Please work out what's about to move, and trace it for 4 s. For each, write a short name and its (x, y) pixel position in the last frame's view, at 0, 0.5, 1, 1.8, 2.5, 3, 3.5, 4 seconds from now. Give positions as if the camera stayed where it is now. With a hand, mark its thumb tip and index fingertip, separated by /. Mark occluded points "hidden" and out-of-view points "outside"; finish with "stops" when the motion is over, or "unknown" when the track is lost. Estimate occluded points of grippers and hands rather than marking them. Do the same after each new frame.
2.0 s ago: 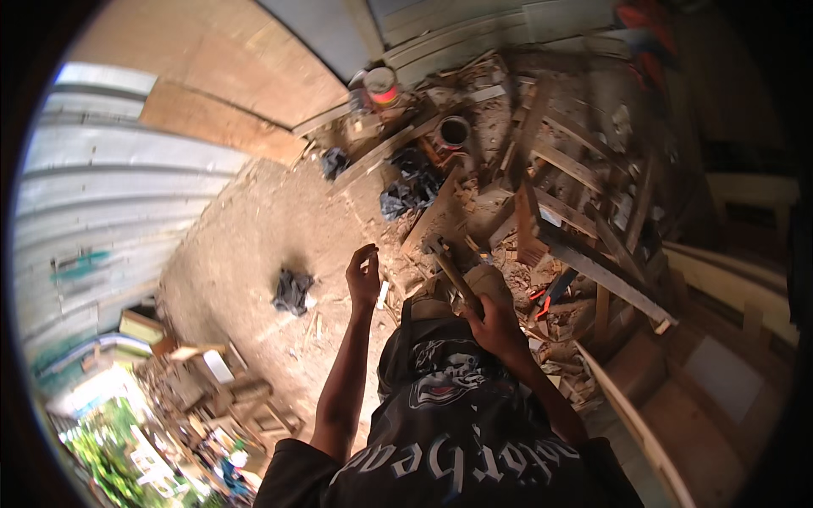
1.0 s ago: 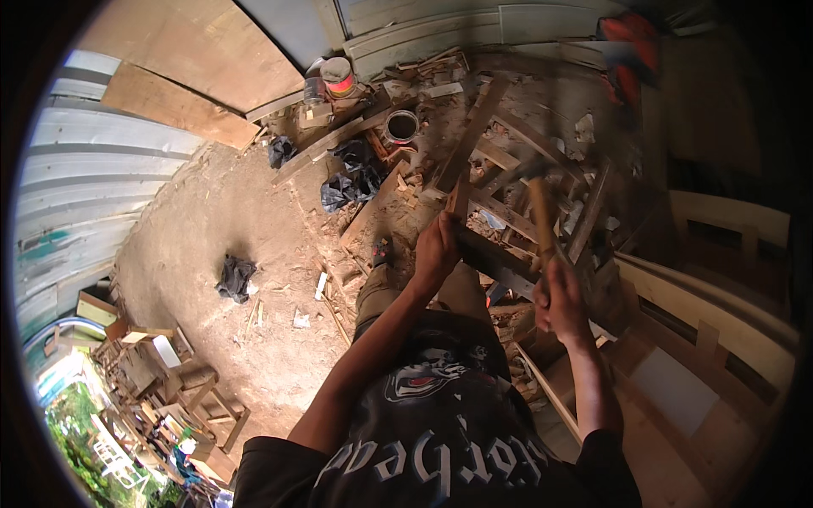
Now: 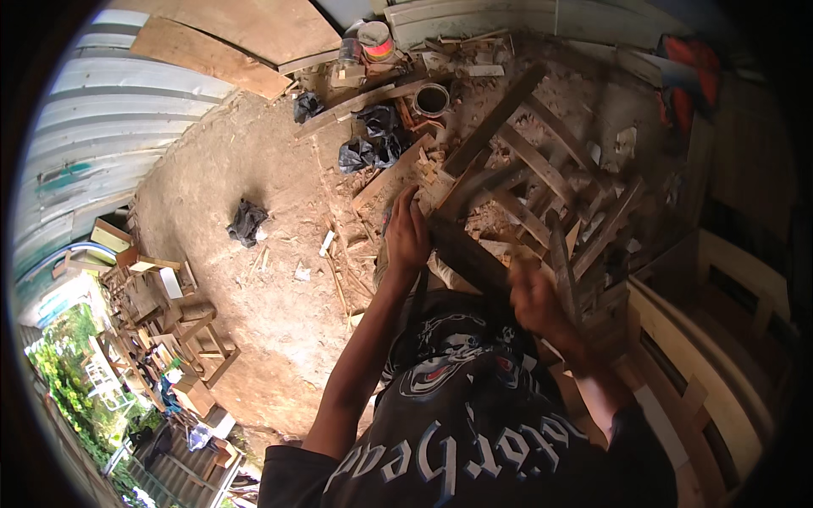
claw hammer with wooden handle: (498, 222) (530, 195) (482, 247) (379, 265) (393, 226) (416, 216) (406, 215) (404, 213)
left hand: (414, 208)/(415, 190) (412, 206)/(415, 191) (382, 206)/(410, 197) (294, 239)/(304, 241) (378, 168)/(380, 167) (394, 154)/(391, 150) (391, 159)/(394, 150) (386, 152)/(385, 150)
right hand: (511, 270)/(507, 288) (542, 233)/(533, 252) (475, 286)/(471, 298) (373, 289)/(380, 300) (385, 238)/(384, 245) (405, 229)/(401, 238) (395, 231)/(396, 236) (395, 227)/(394, 235)

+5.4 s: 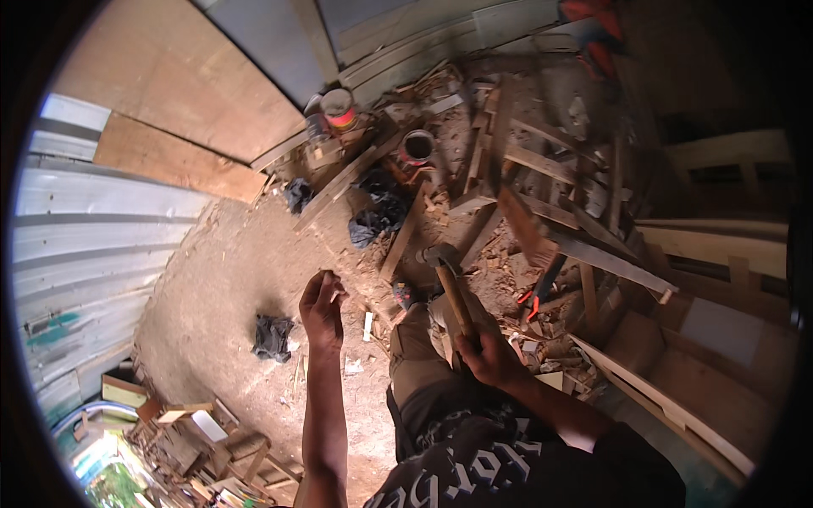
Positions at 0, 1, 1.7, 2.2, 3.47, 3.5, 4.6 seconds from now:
claw hammer with wooden handle: (453, 295) (621, 213) (600, 206) (611, 185) (599, 221) (601, 216) (595, 221)
small metal nail: (338, 286) (550, 220) (542, 223) stops
left hand: (329, 278)/(331, 273) (542, 221)/(534, 212) (529, 221)/(529, 218) (533, 222)/(531, 220) (532, 229)/(527, 224) (532, 228)/(528, 224) (505, 211)/(507, 222)
right hand: (457, 340)/(463, 342) (618, 252)/(612, 267) (607, 242)/(603, 255) (630, 218)/(615, 241) (617, 230)/(614, 256) (618, 229)/(615, 256) (616, 237)/(615, 262)

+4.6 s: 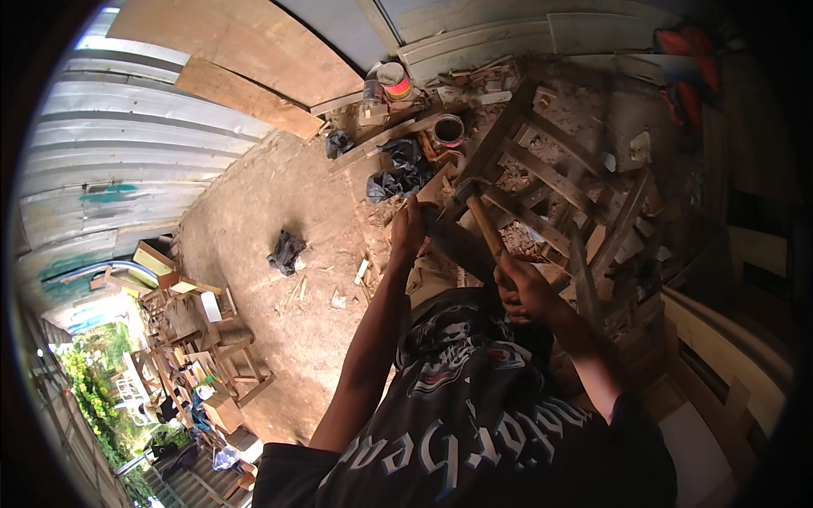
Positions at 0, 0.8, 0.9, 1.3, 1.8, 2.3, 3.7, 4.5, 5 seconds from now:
claw hammer with wooden handle: (485, 226) (500, 213) (537, 180) (546, 180) (487, 228) (563, 192) (479, 241) (469, 254) (518, 224)
left hand: (415, 194)/(432, 207) (409, 196)/(432, 208) (410, 195)/(433, 208) (411, 194)/(435, 206) (407, 196)/(432, 207) (411, 197)/(433, 211) (360, 220)/(377, 207) (356, 233)/(383, 217) (353, 235)/(381, 218)
right hand: (506, 253)/(499, 280) (527, 239)/(518, 272) (548, 218)/(528, 246) (547, 218)/(526, 243) (511, 252)/(504, 283) (561, 229)/(534, 248) (507, 263)/(499, 298) (489, 281)/(486, 314) (536, 257)/(520, 290)

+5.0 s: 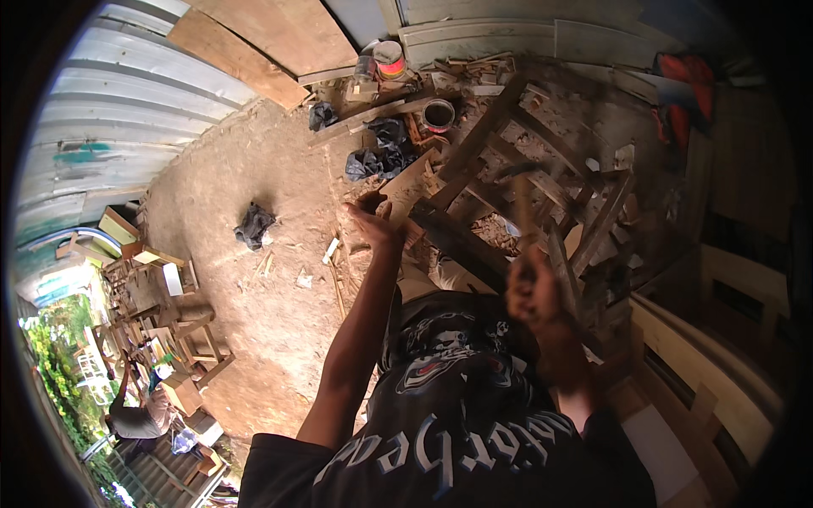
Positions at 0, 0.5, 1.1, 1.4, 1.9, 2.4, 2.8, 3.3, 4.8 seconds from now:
claw hammer with wooden handle: (523, 210) (519, 199) (564, 202) (523, 188) (640, 193) (501, 214) (636, 209) (477, 231) (483, 219)
left hand: (340, 206)/(370, 192) (337, 214)/(365, 200) (339, 216)/(367, 204) (338, 218)/(366, 207) (335, 220)/(364, 208) (334, 220)/(364, 210) (334, 227)/(361, 216) (336, 224)/(360, 213) (327, 239)/(353, 231)
right hand: (538, 245)/(519, 277) (537, 239)/(514, 270) (551, 242)/(525, 266) (534, 233)/(511, 265) (636, 215)/(599, 223) (506, 256)/(489, 289) (616, 230)/(578, 243) (496, 265)/(479, 299) (510, 252)/(502, 287)

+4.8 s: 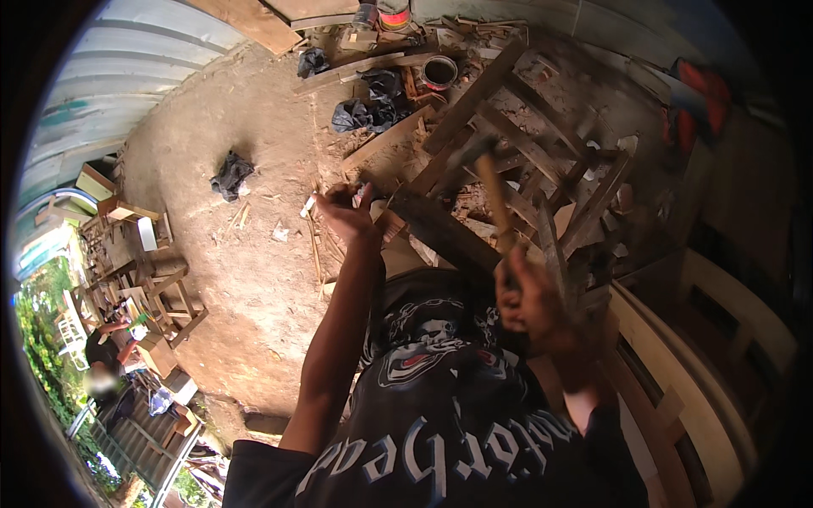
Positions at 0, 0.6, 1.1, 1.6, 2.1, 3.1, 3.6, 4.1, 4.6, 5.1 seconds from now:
claw hammer with wooden handle: (494, 201) (697, 179) (540, 164) (517, 199) (439, 228) (559, 280) (473, 315) (414, 202) (354, 208) (366, 203)
left hand: (309, 199)/(339, 190) (310, 206)/(335, 190) (311, 202)/(333, 191) (315, 199)/(343, 190) (314, 199)/(340, 193) (450, 271)/(435, 222) (374, 213)/(391, 198) (303, 192)/(309, 185) (283, 195)/(288, 192) (312, 165)/(312, 169)
right hand: (520, 243)/(504, 279) (652, 218)/(608, 229) (536, 225)/(506, 252) (519, 235)/(494, 262) (466, 266)/(466, 300) (533, 295)/(506, 301) (430, 315)/(407, 316) (362, 243)/(356, 266) (336, 232)/(338, 246) (348, 213)/(341, 224)

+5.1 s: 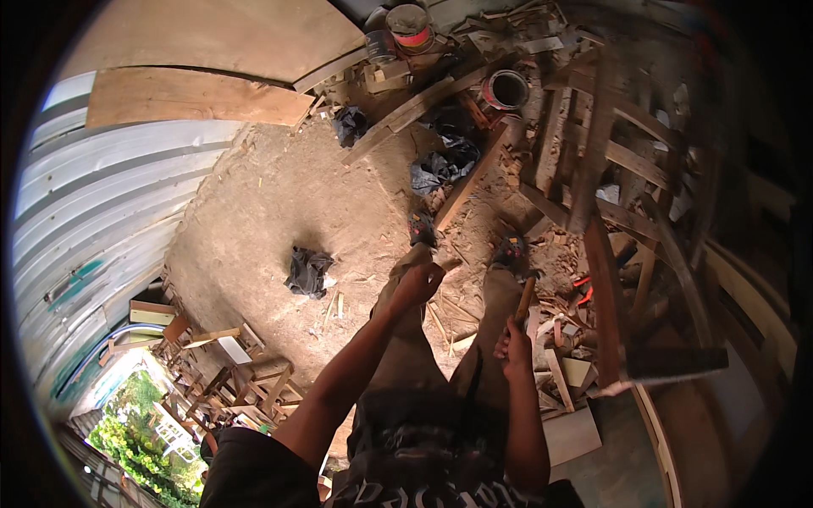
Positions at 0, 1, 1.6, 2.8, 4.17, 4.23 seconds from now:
claw hammer with wooden handle: (526, 298) (467, 258) (478, 263) hidden (515, 389) (536, 393)
left hand: (442, 274)/(441, 275) (431, 181)/(425, 172) (467, 201)/(467, 181) (472, 197)/(471, 194) (451, 212)/(460, 204) (475, 235)/(482, 225)
right hand: (511, 317)/(508, 332) (462, 277)/(457, 289) (472, 281)/(465, 291) unknown

